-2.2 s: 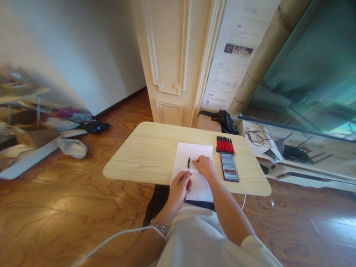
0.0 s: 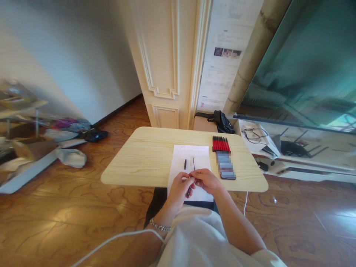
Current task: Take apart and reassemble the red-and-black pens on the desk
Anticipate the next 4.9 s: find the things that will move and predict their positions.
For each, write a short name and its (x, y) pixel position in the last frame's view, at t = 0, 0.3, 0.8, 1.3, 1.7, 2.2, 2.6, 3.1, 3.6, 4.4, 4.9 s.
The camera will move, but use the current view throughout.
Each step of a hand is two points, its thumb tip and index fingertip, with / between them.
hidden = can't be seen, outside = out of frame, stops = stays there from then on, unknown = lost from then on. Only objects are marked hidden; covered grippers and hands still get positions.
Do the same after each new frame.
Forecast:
red pen barrel: (189, 190) (189, 192) (189, 190) (189, 186) (194, 177) (203, 161) (203, 162) (203, 164) (203, 164) (205, 160) (191, 171)
left hand: (195, 177)/(190, 178) (194, 178)/(191, 179) (192, 177)/(190, 176) (192, 174)/(192, 173) (195, 173)/(194, 169) (191, 175)/(190, 172) (191, 176)/(190, 174) (187, 181)/(189, 179) (188, 178)/(189, 176) (191, 180)/(192, 177) (192, 176)/(193, 169)
right hand: (193, 174)/(190, 178) (199, 163)/(196, 161) (200, 162)/(196, 161) (201, 161)/(199, 160) (195, 181)/(195, 180) (203, 163)/(204, 163) (203, 163)/(204, 163) (204, 179)/(200, 178) (208, 165)/(205, 165) (202, 153)/(204, 156) (193, 171)/(190, 171)

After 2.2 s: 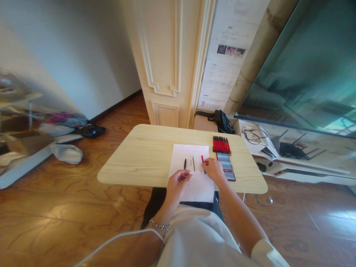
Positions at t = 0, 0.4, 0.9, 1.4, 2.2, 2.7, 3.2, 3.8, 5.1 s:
red pen barrel: (203, 162) (203, 163) (204, 164) (204, 164) (205, 161) (191, 172) (186, 174) (190, 175) (185, 175)
left hand: (192, 176)/(190, 172) (191, 177)/(190, 174) (187, 182)/(189, 180) (188, 178)/(189, 177) (192, 181)/(193, 178) (193, 177)/(193, 169) (189, 176)/(191, 171) (193, 178)/(195, 174) (189, 177)/(191, 174)
right hand: (203, 163)/(204, 163) (203, 163)/(204, 163) (204, 180)/(201, 178) (208, 166)/(206, 166) (202, 154)/(204, 156) (193, 172)/(191, 172) (198, 162)/(199, 162) (197, 164)/(194, 163) (196, 159)/(197, 159)

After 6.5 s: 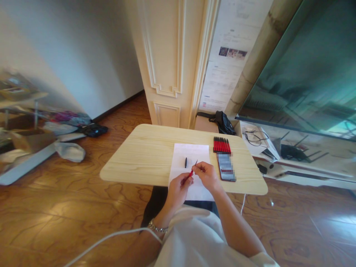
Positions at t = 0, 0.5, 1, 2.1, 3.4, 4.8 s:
black pen grip section: (186, 162) (186, 162) (186, 162) (186, 162) (198, 153) (192, 169)
small metal spring: (191, 162) (191, 161) (192, 160) (197, 157) hidden hidden
right hand: (194, 167)/(194, 170) (192, 172)/(191, 169) (193, 160)/(193, 161) (198, 157)/(198, 155) (201, 146)/(200, 146) (194, 162)/(192, 163)

